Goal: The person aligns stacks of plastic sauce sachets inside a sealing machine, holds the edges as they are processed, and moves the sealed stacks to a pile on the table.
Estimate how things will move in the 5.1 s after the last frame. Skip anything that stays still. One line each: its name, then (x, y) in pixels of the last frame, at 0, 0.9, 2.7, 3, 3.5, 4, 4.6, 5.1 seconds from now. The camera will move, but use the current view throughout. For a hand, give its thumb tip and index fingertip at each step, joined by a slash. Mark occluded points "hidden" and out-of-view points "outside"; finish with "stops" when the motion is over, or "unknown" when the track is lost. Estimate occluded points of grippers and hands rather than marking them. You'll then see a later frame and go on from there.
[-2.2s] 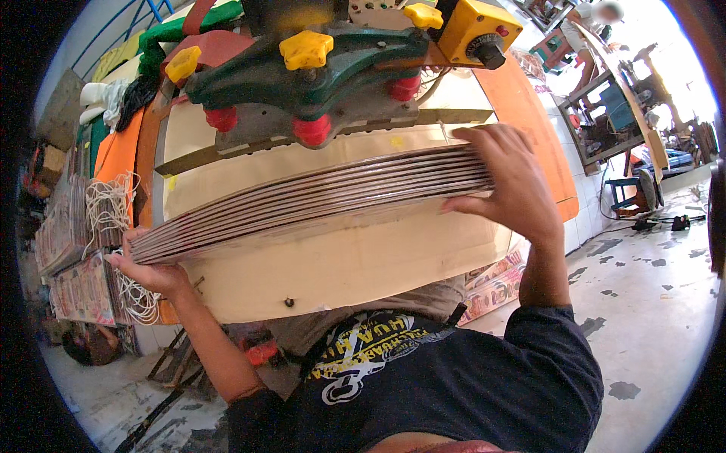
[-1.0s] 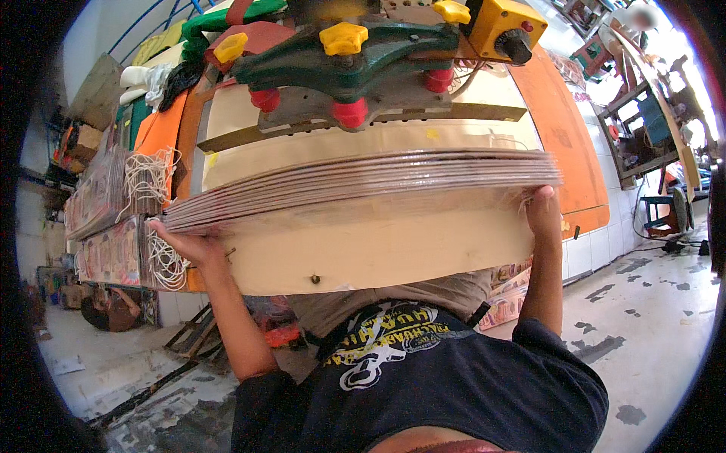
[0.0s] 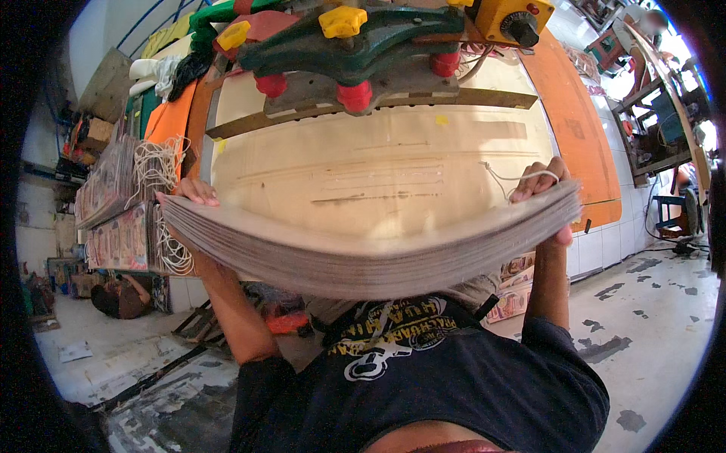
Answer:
stack of long printed plastic sauce sachet hangers: (372, 265) (358, 150) (384, 142) (385, 141) (378, 140) (382, 139) (359, 150) (365, 149)
left hand: (157, 198)/(189, 210) (152, 203)/(180, 172) (151, 201)/(161, 175) (153, 199)/(160, 175) (149, 210)/(156, 188) (148, 211)/(160, 199) (149, 214)/(163, 199) (150, 213)/(166, 195)
right hand: (561, 240)/(541, 184) (549, 157)/(530, 116) (566, 150)/(560, 118) (562, 156)/(565, 145) (565, 160)/(565, 148) (571, 161)/(561, 135) (570, 163)/(558, 154) (563, 160)/(567, 140)

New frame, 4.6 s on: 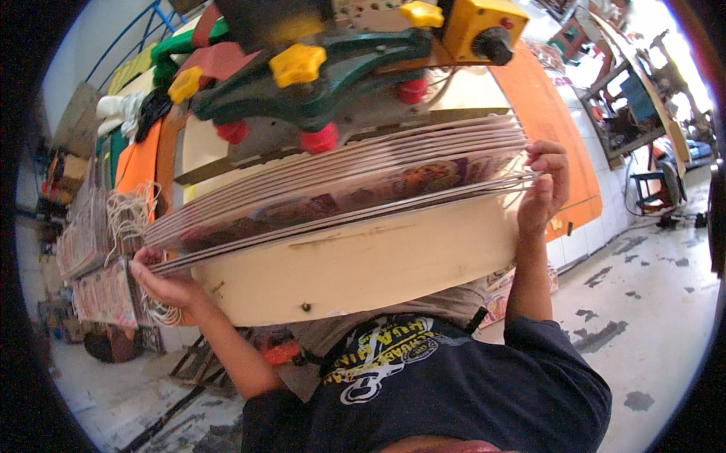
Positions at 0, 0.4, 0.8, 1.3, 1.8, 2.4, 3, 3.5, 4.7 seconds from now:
stack of long printed plastic sauce sachet hangers: (331, 193) (337, 191) (352, 189) (350, 187) (347, 188) (349, 187) (346, 188) stops
left hand: (132, 266)/(143, 249) (133, 265)/(146, 245) (132, 267)/(142, 242) (131, 267)/(142, 243) (133, 267)/(142, 240) (131, 265)/(142, 238) (131, 267)/(142, 234) (134, 260)/(142, 230) (136, 257)/(156, 229)
right hand: (548, 177)/(536, 166) (541, 174)/(543, 151) (538, 167)/(533, 138) (536, 169)/(533, 159) (534, 168)/(530, 141) (537, 166)/(528, 136) (543, 167)/(509, 158) (541, 159)/(508, 159) (535, 163)/(507, 129)

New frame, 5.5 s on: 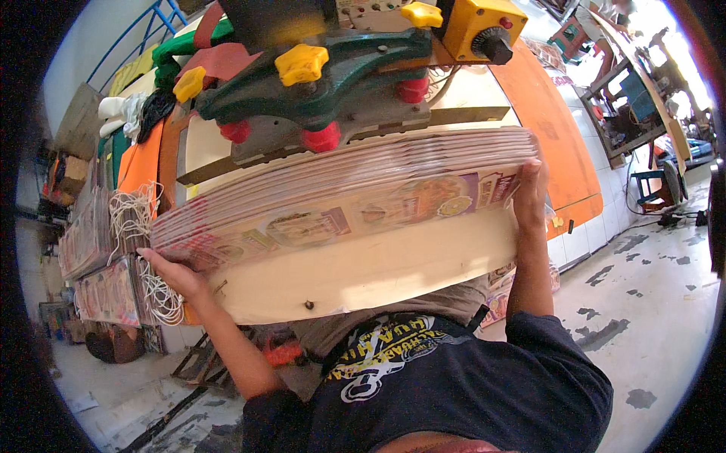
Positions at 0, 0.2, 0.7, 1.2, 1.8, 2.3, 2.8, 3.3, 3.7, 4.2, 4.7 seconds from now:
stack of long printed plastic sauce sachet hangers: (338, 190) (339, 193) (337, 196) (332, 192) (316, 198) (321, 198) (322, 194) (321, 191) (310, 198) (315, 196) (317, 193)
left hand: (141, 250)/(156, 229) (143, 249)/(157, 226) (143, 254)/(155, 235) (146, 248)/(157, 228) (166, 237)/(161, 214) (152, 241)/(169, 218) (144, 238)/(171, 213) (147, 233)/(163, 202) (152, 235)/(147, 207) (177, 245)/(162, 213) (184, 245)/(184, 207)
right hand: (539, 162)/(515, 131) (537, 162)/(518, 130) (535, 164)/(518, 137) (548, 163)/(524, 119) (552, 152)/(537, 115) (559, 149)/(532, 127) (564, 143)/(535, 129) (554, 147)/(524, 123) (554, 154)/(563, 129) (423, 201)/(411, 167) (420, 200)/(408, 177)

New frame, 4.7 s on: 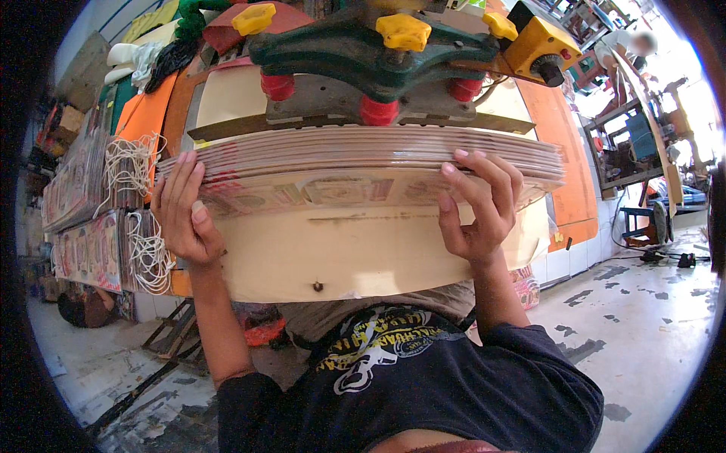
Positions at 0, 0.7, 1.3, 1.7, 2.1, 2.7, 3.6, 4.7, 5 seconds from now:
left hand: (191, 203)/(197, 160) (192, 210)/(196, 162) (189, 219)/(196, 171) (189, 221)/(191, 180) (189, 223)/(189, 182) (190, 223)/(190, 181) (192, 219)/(190, 179) (191, 218)/(186, 179) (191, 212)/(186, 171)
right hand: (451, 194)/(448, 169) (449, 209)/(452, 179) (437, 215)/(443, 167) (439, 210)/(444, 182) (439, 207)/(442, 176) (437, 209)/(438, 170) (436, 204)/(436, 169) (429, 202)/(438, 156) (434, 202)/(440, 159)

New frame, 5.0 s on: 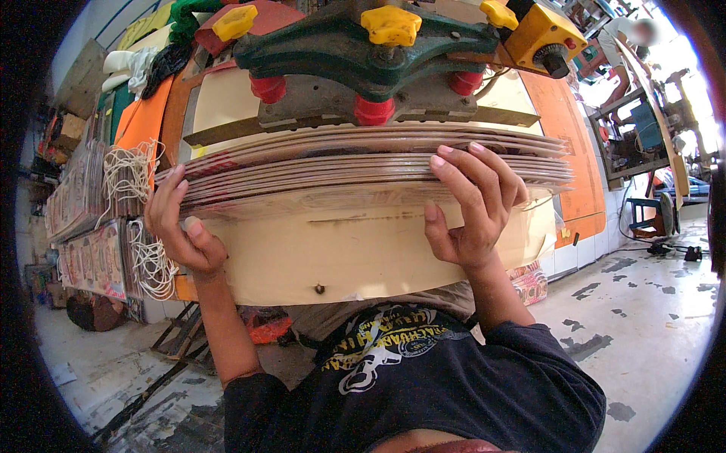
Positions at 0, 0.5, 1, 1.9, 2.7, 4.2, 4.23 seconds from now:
stack of long printed plastic sauce sachet hangers: (358, 170) (359, 171) (360, 171) (387, 170) (381, 168) stops
left hand: (189, 221)/(181, 180) (189, 224)/(181, 184) (188, 224)/(179, 181) (182, 216)/(178, 175) (183, 215)/(183, 162) stops
right hand: (436, 202)/(441, 158) (431, 201)/(440, 153) (430, 199)/(442, 151) (422, 199)/(438, 154) (432, 196)/(434, 153) (511, 175)/(509, 159) (510, 175)/(507, 158)

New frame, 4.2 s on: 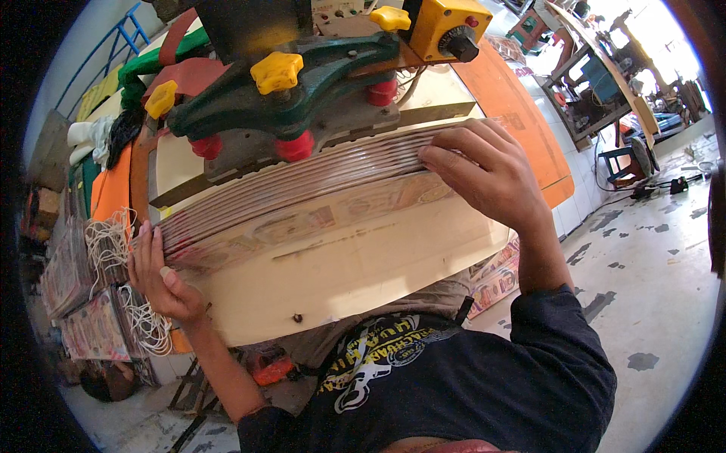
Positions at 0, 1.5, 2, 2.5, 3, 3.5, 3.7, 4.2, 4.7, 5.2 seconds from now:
stack of long printed plastic sauce sachet hangers: (318, 193) (312, 195) (313, 195) (329, 191) (337, 183) (340, 189) (335, 189) (330, 192) (334, 179) (342, 170)
left hand: (162, 272)/(153, 227) (163, 270)/(155, 225) (163, 269)/(155, 224) (161, 270)/(153, 224) (158, 271)/(150, 228) (128, 278)/(115, 242) (116, 276)/(112, 241) (116, 267)/(134, 231) (111, 259)/(148, 225) (108, 262)/(141, 229)
right hand: (447, 169)/(438, 154) (430, 166)/(434, 155) (425, 158)/(432, 152) (470, 112)/(470, 100) (532, 142)/(520, 135) (487, 160)/(495, 124) (492, 155)/(493, 121) (484, 156)/(470, 146) (476, 155)/(465, 135) (473, 156)/(466, 137)

